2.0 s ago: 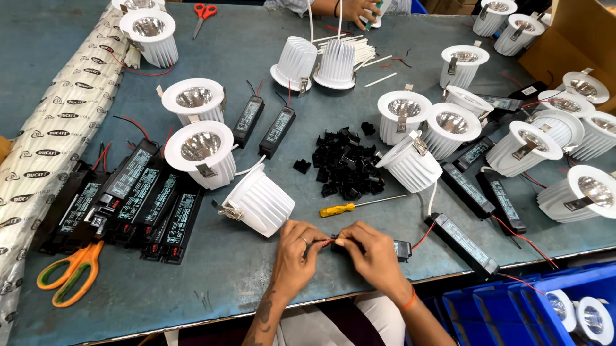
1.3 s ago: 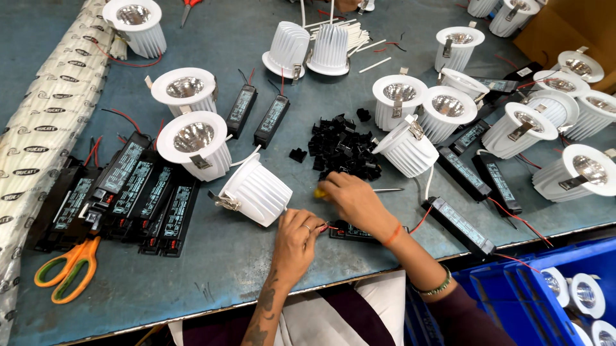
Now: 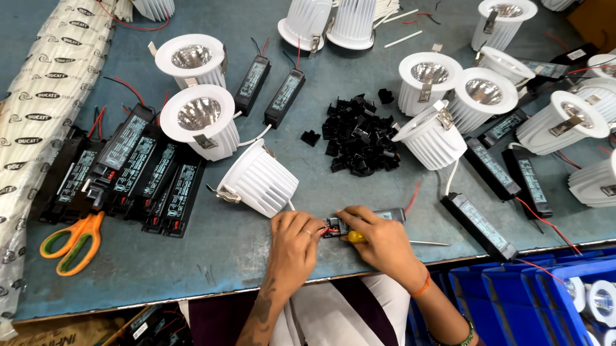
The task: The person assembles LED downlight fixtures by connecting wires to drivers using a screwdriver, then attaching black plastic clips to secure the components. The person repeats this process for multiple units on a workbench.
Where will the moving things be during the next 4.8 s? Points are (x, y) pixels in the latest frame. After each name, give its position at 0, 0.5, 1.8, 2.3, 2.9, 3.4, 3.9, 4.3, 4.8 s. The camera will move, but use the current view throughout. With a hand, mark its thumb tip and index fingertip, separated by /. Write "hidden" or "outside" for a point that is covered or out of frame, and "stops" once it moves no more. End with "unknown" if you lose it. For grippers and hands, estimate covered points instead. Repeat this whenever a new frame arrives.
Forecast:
yellow-handled screwdriver: (358, 237) (353, 236) (460, 214) (392, 201) (409, 196) (392, 198) (387, 201) (388, 199) (379, 201)
black LED driver with label: (371, 220) (365, 219) (358, 220) (355, 221) (355, 221) (351, 221) stops
right hand: (348, 239)/(338, 212) (341, 238)/(334, 211) (492, 202)/(447, 223) (418, 174)/(393, 197) (427, 169)/(403, 206) (404, 171)/(388, 209) (397, 176)/(384, 214) (400, 176)/(385, 214) (389, 179)/(379, 216)

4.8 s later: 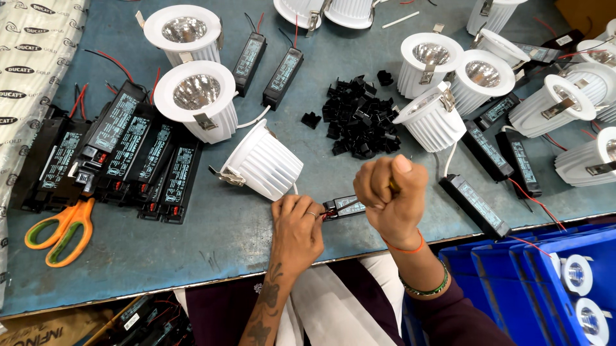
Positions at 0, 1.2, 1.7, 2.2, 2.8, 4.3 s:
yellow-handled screwdriver: (394, 184) (355, 210) (355, 213) (355, 210) (356, 209) (416, 199)
right hand: (406, 160)/(392, 199) (338, 211)/(337, 207) (335, 212)/(334, 201) (337, 211)/(336, 198) (339, 209)/(339, 196) (430, 176)/(416, 215)

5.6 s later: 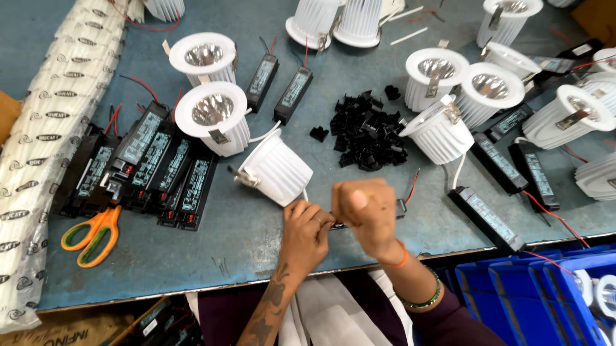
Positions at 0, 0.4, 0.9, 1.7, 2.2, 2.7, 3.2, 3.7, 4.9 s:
yellow-handled screwdriver: (358, 204) (372, 187) (384, 174) (409, 179) stops
black LED driver with label: (364, 215) (371, 214) (369, 215) (368, 217) (365, 216) (362, 217) (370, 216) (377, 215) (378, 213)
small black plastic clip: hidden hidden hidden hidden hidden (340, 194) (329, 218) (346, 220) (349, 214)
left hand: (329, 223)/(331, 222) (327, 223)/(331, 217) (332, 231)/(334, 213) (331, 232)/(332, 215) (331, 229)/(330, 213) (332, 225)/(318, 196) (331, 230)/(324, 205) (346, 232)/(346, 209) (353, 224)/(352, 205)
right hand: (358, 194)/(362, 220) (452, 192)/(444, 208) (383, 179)/(378, 159) (347, 176)/(352, 156) (345, 174)/(344, 159) (340, 195)/(334, 181) (345, 213)/(341, 192) (372, 228)/(377, 201) (371, 226)/(376, 199)

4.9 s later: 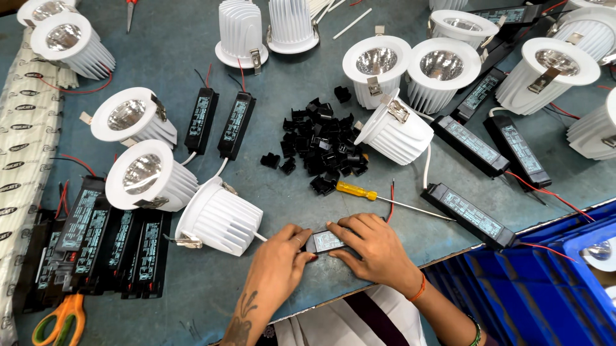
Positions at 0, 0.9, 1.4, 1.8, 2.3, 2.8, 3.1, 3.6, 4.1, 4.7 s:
black LED driver with label: (337, 238) (334, 241) (334, 249) (325, 246) (324, 249) (326, 252) (328, 251) (329, 254) (325, 238) (332, 229)
small black plastic clip: (308, 244) (306, 246) (309, 247) (297, 253) (297, 257) (299, 259) (301, 258) (304, 261) (282, 257) (289, 258)
left hand: (314, 255)/(310, 232) (314, 262)/(308, 238) (316, 256)/(311, 241) (313, 258)/(305, 241) (311, 267)/(306, 244) (313, 269)/(307, 241) (311, 265)/(306, 244) (311, 268)/(308, 247) (291, 261)/(281, 244) (299, 263)/(289, 242)
right hand: (330, 256)/(329, 225) (330, 254)/(329, 228) (333, 261)/(329, 242) (319, 261)/(326, 229) (320, 261)/(330, 232) (321, 265)/(334, 237) (322, 266)/(334, 238) (324, 267)/(334, 234) (352, 262)/(369, 245) (317, 247)/(317, 219)

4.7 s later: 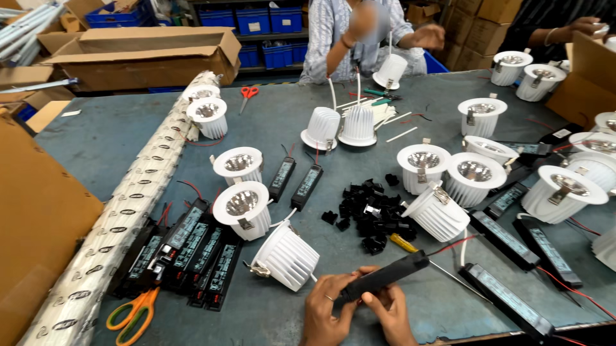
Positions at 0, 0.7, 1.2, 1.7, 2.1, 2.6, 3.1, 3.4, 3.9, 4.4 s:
black LED driver with label: (383, 277) (382, 290) (378, 281) (388, 278) (387, 274) (379, 262) (369, 266) (365, 264) (357, 262) (353, 193)
white ribbed LED downlight: (285, 257) (285, 255) (306, 261) (337, 275) (339, 270) (334, 257) (324, 268) (314, 266) (313, 267) (317, 194)
small black plastic clip: (342, 297) (345, 298) (350, 303) (353, 305) (356, 306) (353, 289) (351, 306) (340, 301) (344, 303) (339, 224)
left hand: (355, 299)/(351, 276) (278, 271)/(255, 250) (315, 291)/(304, 267) (351, 312)/(352, 308) (292, 294)/(285, 281) (293, 283)/(293, 279) (314, 272)/(299, 241) (300, 268)/(292, 242) (291, 271)/(299, 256) (302, 267)/(301, 261)
right hand: (365, 295)/(365, 271) (348, 307)/(360, 287) (356, 292)/(362, 274) (362, 282)/(356, 271) (363, 274)/(356, 271) (366, 255)/(360, 254) (351, 266)/(344, 261) (349, 270)/(351, 267) (340, 265)/(336, 256) (339, 187)/(335, 187)

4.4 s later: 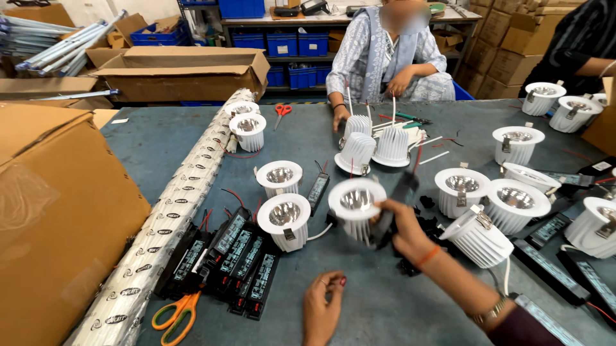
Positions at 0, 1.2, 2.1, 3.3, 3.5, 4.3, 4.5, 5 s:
black LED driver with label: (395, 210) (314, 164) (324, 180) stops
white ribbed LED downlight: (358, 209) (279, 179) stops
white ribbed LED downlight: (356, 154) (356, 154) (357, 154) (361, 293) (357, 290) (327, 274) (326, 273) (333, 261)
left hand: (341, 281)/(339, 275) (342, 284)/(342, 284) (342, 282)/(341, 283) (334, 285)/(333, 278) (334, 279)/(335, 266) (308, 274)/(311, 249) (312, 273)/(309, 255) (341, 263)/(343, 249)
right hand: (379, 203)/(375, 202) (306, 162)/(310, 163) (349, 157)/(366, 131) (404, 307)/(405, 293) (406, 309)/(405, 306) (403, 316)/(400, 311) stops

